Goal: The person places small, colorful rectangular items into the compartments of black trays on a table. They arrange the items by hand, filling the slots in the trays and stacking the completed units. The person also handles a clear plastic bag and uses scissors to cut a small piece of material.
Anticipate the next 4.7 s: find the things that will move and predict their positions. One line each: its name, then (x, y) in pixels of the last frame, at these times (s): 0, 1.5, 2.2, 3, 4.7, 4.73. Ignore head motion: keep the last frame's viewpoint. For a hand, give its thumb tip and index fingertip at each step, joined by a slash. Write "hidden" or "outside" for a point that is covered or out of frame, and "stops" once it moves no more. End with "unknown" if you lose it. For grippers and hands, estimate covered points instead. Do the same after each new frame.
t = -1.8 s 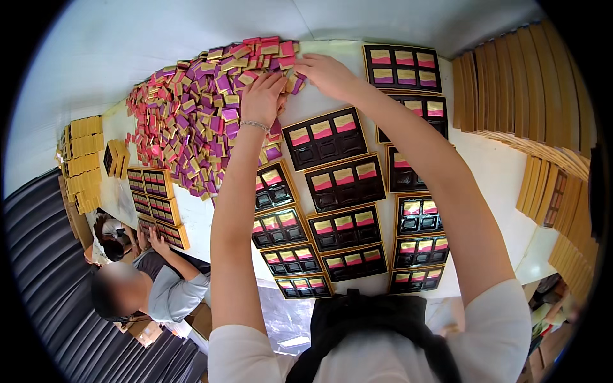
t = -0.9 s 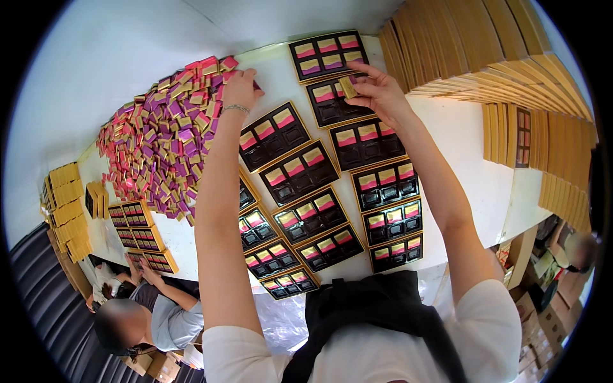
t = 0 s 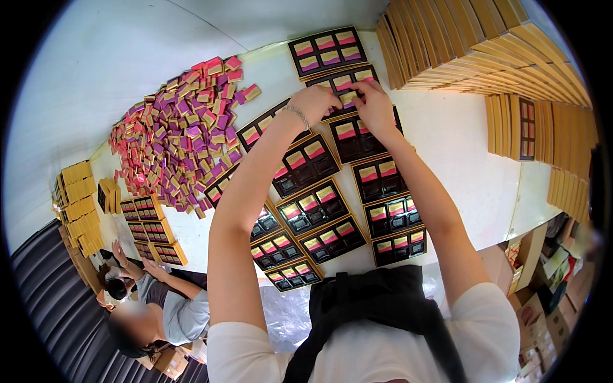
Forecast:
purple and gold wrapped chocolate: hidden (240, 95) (383, 94) (367, 96) hidden hidden
left hand: (326, 112)/(336, 107) (234, 94)/(233, 90) (240, 100)/(234, 89) (241, 101)/(237, 95) (385, 87)/(385, 74) (384, 87)/(384, 73)
right hand: (357, 97)/(353, 87) (249, 93)/(246, 82) (390, 92)/(387, 88) (373, 113)/(373, 97) (400, 129)/(402, 127) (400, 130)/(402, 127)

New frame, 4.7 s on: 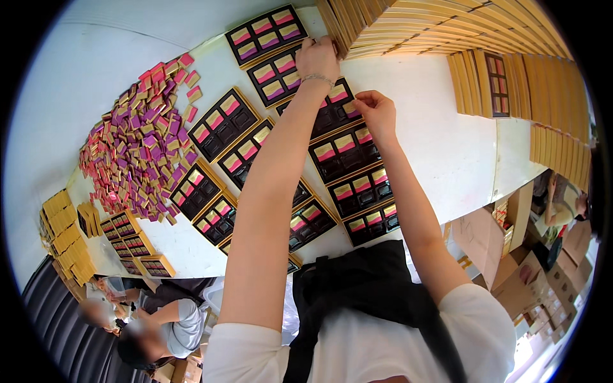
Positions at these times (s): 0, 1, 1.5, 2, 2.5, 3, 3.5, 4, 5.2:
purple and gold wrapped chocolate: hidden hidden hidden hidden hidden (180, 130) (252, 170) stops
purple and gold wrapped chocolate: hidden hidden hidden hidden (177, 119) (184, 113) (266, 156) stops
left hand: (333, 60)/(331, 45) (332, 109)/(329, 99) (340, 148)/(330, 120) (321, 138)/(316, 114) (178, 124)/(171, 117) (174, 138)/(170, 129) (248, 175)/(244, 178) (255, 180)/(249, 172) (255, 185)/(240, 170)
right hand: (356, 101)/(358, 98) (356, 118)/(351, 106) (342, 142)/(344, 112) (343, 142)/(339, 113) (191, 113)/(181, 113) (188, 111)/(181, 109) (281, 156)/(269, 157) (272, 162)/(259, 156) (265, 175)/(253, 160)

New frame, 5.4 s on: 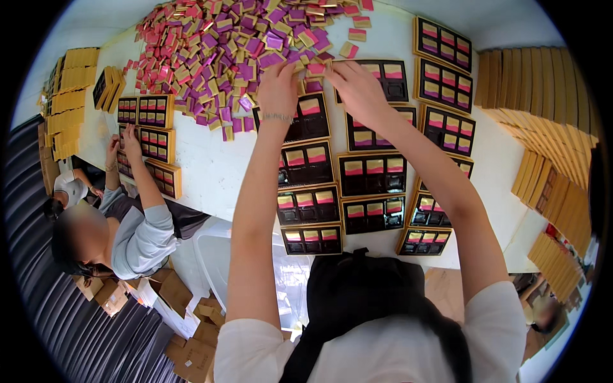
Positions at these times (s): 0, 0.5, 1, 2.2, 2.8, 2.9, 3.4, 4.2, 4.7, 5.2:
purple and gold wrapped chocolate: hidden (350, 57) (403, 85) (382, 86) (376, 87) (374, 89) (380, 89) stops
purple and gold wrapped chocolate: hidden (302, 56) hidden (356, 90) (352, 89) (352, 89) (355, 90) stops
purple and gold wrapped chocolate: hidden hidden hidden hidden hidden hidden hidden hidden (347, 36) (339, 26)
left hand: (298, 79)/(296, 66) (302, 63)/(294, 47) (308, 60)/(310, 45) (354, 91)/(341, 78) (343, 99)/(348, 84) (343, 98)/(349, 84) (366, 118)/(356, 89) (333, 76)/(328, 67) (323, 78)/(314, 68) (313, 70)/(306, 55)
right hand: (345, 87)/(337, 76) (354, 57)/(350, 50) (406, 83)/(406, 76) (393, 85)/(390, 77) (386, 107)/(378, 84) (383, 107)/(375, 85) (368, 119)/(377, 88) (371, 120)/(380, 86) (372, 101)/(374, 80) (343, 38)/(341, 29)

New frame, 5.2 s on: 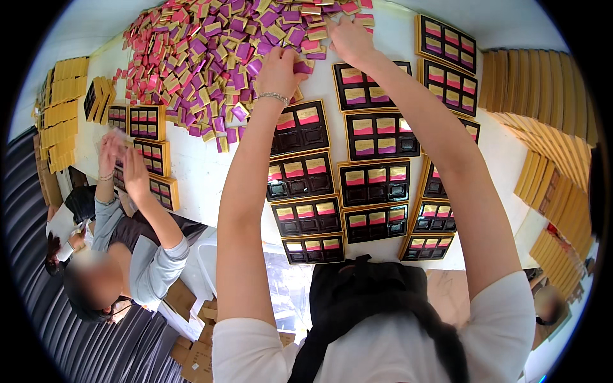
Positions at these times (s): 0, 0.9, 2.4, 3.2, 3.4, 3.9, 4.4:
purple and gold wrapped chocolate: (330, 26) (402, 138) (408, 145) stops
purple and gold wrapped chocolate: (302, 68) (374, 164) hidden hidden hidden (437, 140) (437, 140)
purple and gold wrapped chocolate: hidden hidden hidden (305, 70) (343, 152) (356, 194) (358, 193)
purple and gold wrapped chocolate: hidden hidden hidden (331, 64) (381, 127) (384, 200) (377, 196)
left hand: (305, 75)/(296, 59) (367, 165)/(362, 154) (344, 107)/(340, 86) (299, 60)/(294, 60) (336, 142)/(339, 133) (348, 194)/(351, 183) (353, 207)/(355, 186)
right hand: (335, 39)/(333, 28) (401, 138)/(395, 133) (400, 102)/(401, 92) (335, 61)/(327, 54) (384, 124)/(376, 113) (388, 197)/(386, 194) (382, 201)/(379, 190)

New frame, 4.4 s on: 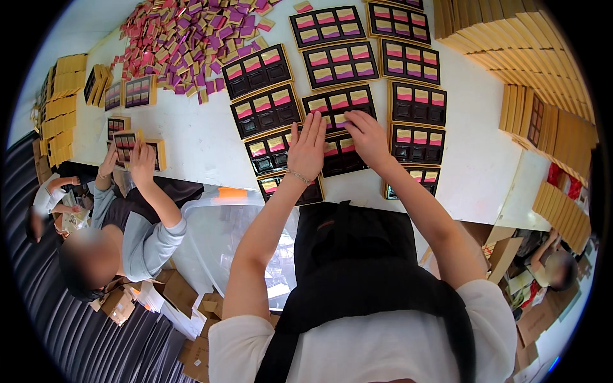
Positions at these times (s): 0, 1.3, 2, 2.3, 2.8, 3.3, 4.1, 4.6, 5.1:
purple and gold wrapped chocolate: hidden (253, 37) (360, 114) stops
purple and gold wrapped chocolate: hidden (268, 30) (407, 110) (405, 111) hidden hidden (403, 109) stops
purple and gold wrapped chocolate: hidden hidden hidden hidden hidden hidden (261, 31) (383, 68) (427, 109)
purple and gold wrapped chocolate: hidden hidden hidden hidden hidden hidden hidden (346, 75) (411, 106)
purple and gold wrapped chocolate: hidden hidden hidden hidden hidden hidden hidden (343, 66) (400, 116)
left hand: (325, 143)/(323, 120) (251, 40)/(249, 32) (359, 118)/(350, 110) (363, 133)/(359, 111) (375, 141)/(369, 118) (242, 40)/(231, 34) (244, 37)/(238, 26) (340, 67)/(346, 59) (405, 108)/(405, 95)
right hand: (351, 130)/(347, 120) (274, 28)/(273, 30) (411, 109)/(409, 105) (395, 128)/(400, 108) (394, 128)/(400, 111) (255, 27)/(246, 19) (261, 31)/(258, 28) (385, 76)/(382, 66) (435, 116)/(430, 104)

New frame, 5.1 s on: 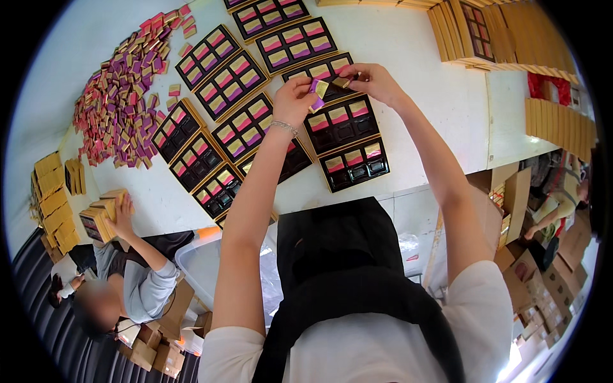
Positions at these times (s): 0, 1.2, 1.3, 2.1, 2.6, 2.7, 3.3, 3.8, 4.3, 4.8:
purple and gold wrapped chocolate: (316, 103) (311, 116) (311, 117) (328, 142) (326, 138) stops
purple and gold wrapped chocolate: hidden hidden hidden hidden hidden hidden hidden hidden (150, 103) (212, 48)
left hand: (313, 94)/(311, 79) (308, 118)/(308, 111) (309, 120)/(309, 112) (324, 142)/(323, 137) (327, 147)/(325, 140) (329, 151)/(330, 141) (343, 166)/(337, 142) (343, 162)/(332, 137) (159, 116)/(150, 115) (153, 110)/(145, 110)
right hand: (353, 84)/(342, 76) (326, 79)/(317, 74) (330, 79)/(321, 73) (359, 133)/(354, 126) (354, 144)/(350, 134) (351, 143)/(347, 132) (345, 161)/(346, 136) (350, 153)/(346, 131) (162, 100)/(151, 97) (218, 62)/(213, 49)

